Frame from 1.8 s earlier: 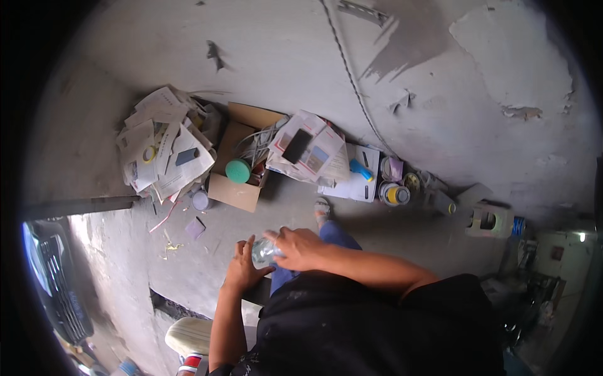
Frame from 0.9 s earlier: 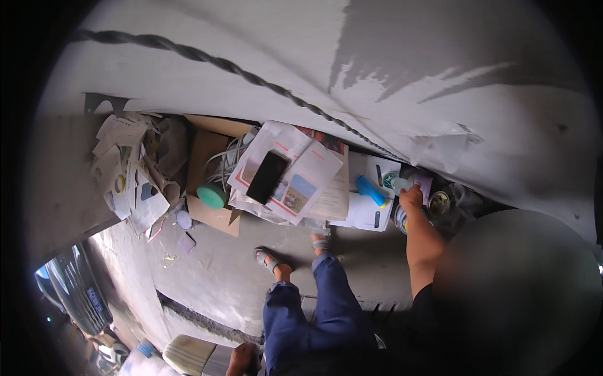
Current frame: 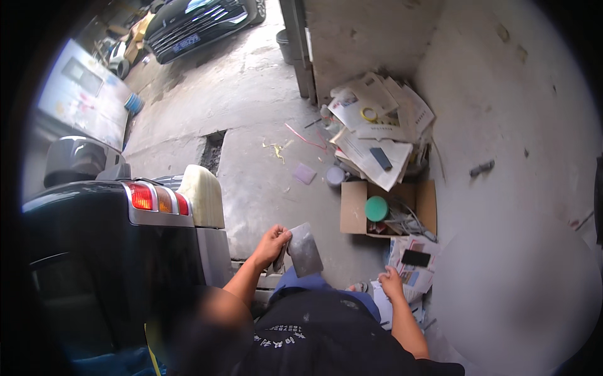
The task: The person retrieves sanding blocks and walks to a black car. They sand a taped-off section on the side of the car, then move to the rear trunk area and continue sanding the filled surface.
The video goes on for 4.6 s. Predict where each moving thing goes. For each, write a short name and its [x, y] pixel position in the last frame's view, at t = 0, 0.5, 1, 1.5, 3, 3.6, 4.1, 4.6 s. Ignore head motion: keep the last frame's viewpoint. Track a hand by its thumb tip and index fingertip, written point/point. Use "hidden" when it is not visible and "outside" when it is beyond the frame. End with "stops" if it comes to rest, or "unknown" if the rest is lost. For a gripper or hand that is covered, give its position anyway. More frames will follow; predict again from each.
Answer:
smudged silver metal scraper: [304, 249] [253, 166] [242, 79] [222, 64] [209, 28] [192, 31] [206, 22] [203, 17]
dark rectangular metal scraper: [280, 258] [228, 189] [233, 123] [203, 80] [196, 40] [183, 42] [185, 46] [186, 24]
left hand: [290, 231]/[289, 235] [229, 156]/[234, 161] [242, 96]/[244, 103] [210, 60]/[211, 65] [202, 31]/[202, 33] [188, 34]/[189, 36] [184, 40]/[189, 43] [181, 23]/[189, 21]
right hand: [380, 275]/[384, 268] [259, 162]/[268, 139] [247, 72]/[251, 59] [226, 60]/[223, 51] [212, 21]/[212, 19] [191, 30]/[191, 28] [205, 19]/[208, 18] [203, 15]/[205, 14]

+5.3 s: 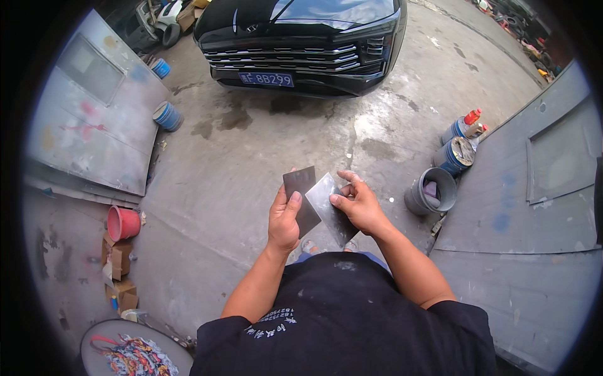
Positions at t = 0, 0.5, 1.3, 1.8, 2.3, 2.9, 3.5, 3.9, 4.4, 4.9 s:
smudged silver metal scraper: [334, 210] [346, 192] [304, 246] [306, 228] [306, 201] [302, 216] [351, 179] [359, 204] [357, 203] [349, 207]
dark rectangular metal scraper: [301, 200] [284, 206] [274, 199] [286, 197] [289, 212] [290, 216] [278, 205] [263, 208] [260, 206] [275, 196]
left hand: [295, 193]/[293, 170] [273, 195]/[282, 182] [258, 183]/[288, 185] [272, 182]/[296, 181] [286, 183]/[306, 188] [286, 189]/[309, 191] [266, 184]/[293, 183] [234, 189]/[273, 173] [220, 191]/[274, 176] [253, 175]/[290, 171]
right hand: [332, 202]/[338, 179] [344, 177]/[348, 152] [296, 234]/[298, 203] [297, 214]/[307, 179] [306, 201]/[293, 164] [303, 212]/[281, 178] [354, 158]/[366, 124] [362, 186]/[371, 160] [360, 190]/[369, 161] [352, 193]/[363, 167]

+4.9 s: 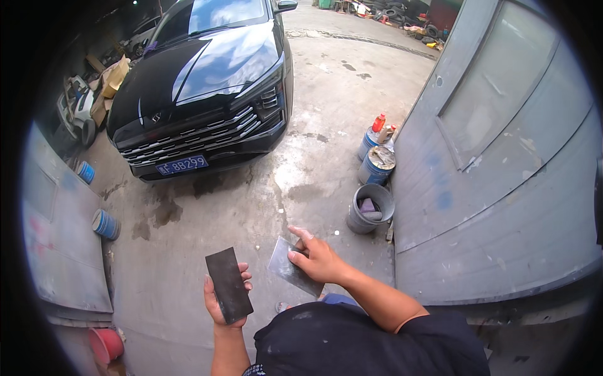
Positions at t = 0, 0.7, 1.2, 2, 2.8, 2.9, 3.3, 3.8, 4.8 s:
smudged silver metal scraper: [295, 268] [285, 231] [258, 208] [160, 219] [126, 197] [125, 197] [106, 193] [97, 192] [83, 177]
dark rectangular metal scraper: [229, 286] [249, 253] [215, 222] [146, 242] [123, 227] [122, 227] [107, 223] [93, 215] hidden
left hand: [203, 274]/[231, 259] [242, 245]/[244, 238] [205, 215]/[206, 209] [146, 218]/[149, 216] [124, 211]/[126, 214] [122, 211]/[124, 214] [109, 209]/[110, 210] [93, 205]/[95, 208] [82, 194]/[83, 196]
right hand: [292, 255]/[291, 229] [297, 239]/[285, 213] [270, 212]/[253, 193] [160, 219]/[150, 202] [128, 193]/[124, 183] [127, 192]/[124, 182] [108, 190]/[107, 181] [98, 191]/[96, 184] [84, 175]/[84, 171]

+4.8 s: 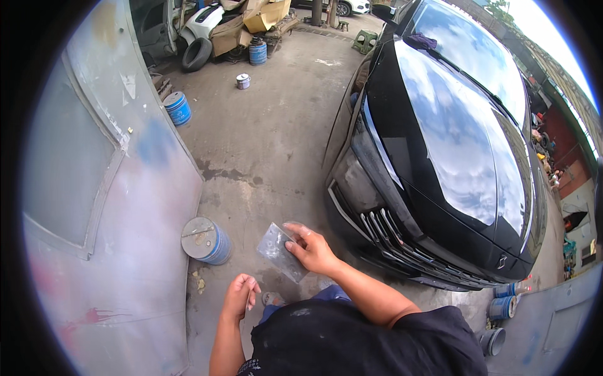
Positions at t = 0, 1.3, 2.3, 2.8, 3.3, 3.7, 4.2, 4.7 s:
smudged silver metal scraper: [283, 252] [237, 98] [246, 56] [265, 43] [284, 37] [301, 31] [316, 33] [332, 49]
dark rectangular metal scraper: hidden [242, 103] [245, 65] [265, 45] [280, 36] [306, 28] [319, 35] [334, 49]
left hand: [252, 278]/[253, 284] [236, 104]/[233, 110] [240, 57]/[242, 59] [262, 43]/[261, 47] [280, 36]/[280, 39] [298, 31]/[297, 33] [314, 32]/[314, 34] [315, 32]/[320, 32]
right hand: [288, 248]/[285, 229] [245, 105]/[247, 100] [256, 57]/[257, 51] [271, 42]/[275, 37] [280, 34]/[288, 31] [309, 29]/[316, 27] [324, 33]/[329, 35] [339, 48]/[344, 51]

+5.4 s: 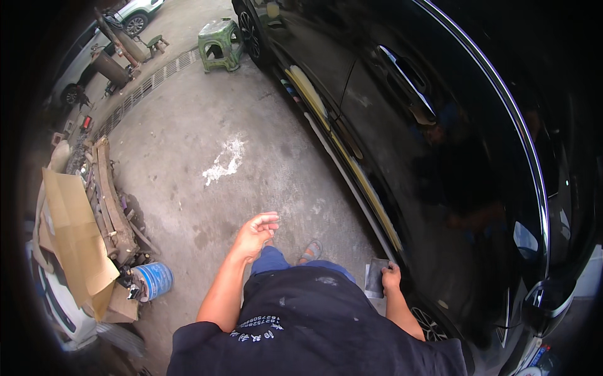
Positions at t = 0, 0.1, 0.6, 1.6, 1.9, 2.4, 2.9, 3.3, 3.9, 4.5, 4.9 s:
dark rectangular metal scraper: [378, 277] [377, 274] [371, 262] [365, 258] [361, 259] [354, 254] [354, 262] [362, 264] [357, 230] [351, 260] [349, 263]
left hand: [272, 234]/[276, 218] [273, 222]/[278, 206] [237, 118]/[241, 96] [244, 84]/[263, 69] [250, 83]/[270, 69] [281, 114]/[284, 104] [260, 177]/[260, 172] [282, 180]/[279, 191] [255, 189]/[258, 203] [293, 97]/[288, 103] [300, 75]/[292, 78]
right hand: [384, 270]/[390, 264] [383, 267]/[389, 260] [375, 260]/[385, 254] [369, 259]/[378, 254] [367, 259]/[375, 256] [363, 251]/[371, 249] [361, 261]/[367, 261] [368, 269]/[376, 266] [359, 232]/[369, 228] [355, 259]/[365, 256] [350, 272]/[364, 272]

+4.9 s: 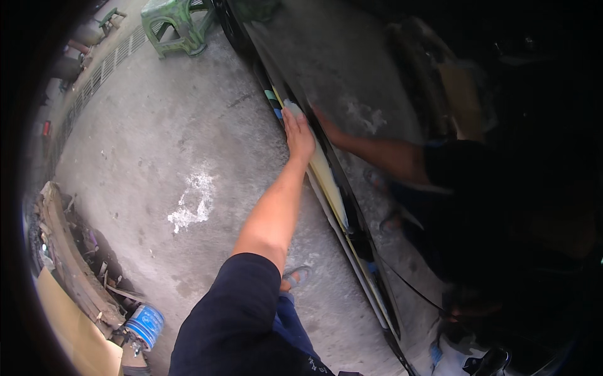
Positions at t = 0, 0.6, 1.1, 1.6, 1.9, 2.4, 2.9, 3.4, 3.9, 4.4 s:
smudged silver metal scraper: hidden hidden hidden [277, 352] [265, 314] [243, 227] [264, 221] [254, 189] [265, 178] [306, 184]
dark rectangular metal scraper: [347, 374] outside outside [289, 354] [270, 316] [243, 227] [237, 176] [240, 171] [217, 164] [211, 156]
left hand: [299, 116]/[284, 111] [325, 163]/[303, 148] [346, 215]/[328, 198] [305, 292]/[304, 290] [263, 305]/[272, 302] [242, 218]/[255, 211] [252, 166]/[252, 171] [258, 171]/[259, 169] [236, 159]/[234, 157] [231, 147]/[227, 148]
right hand: outside/[358, 373] outside/[348, 375] outside [299, 351]/[311, 347] [284, 314]/[300, 309] [246, 237]/[262, 234] [272, 227]/[286, 228] [256, 189]/[269, 177] [270, 184]/[287, 178] [303, 190]/[326, 202]

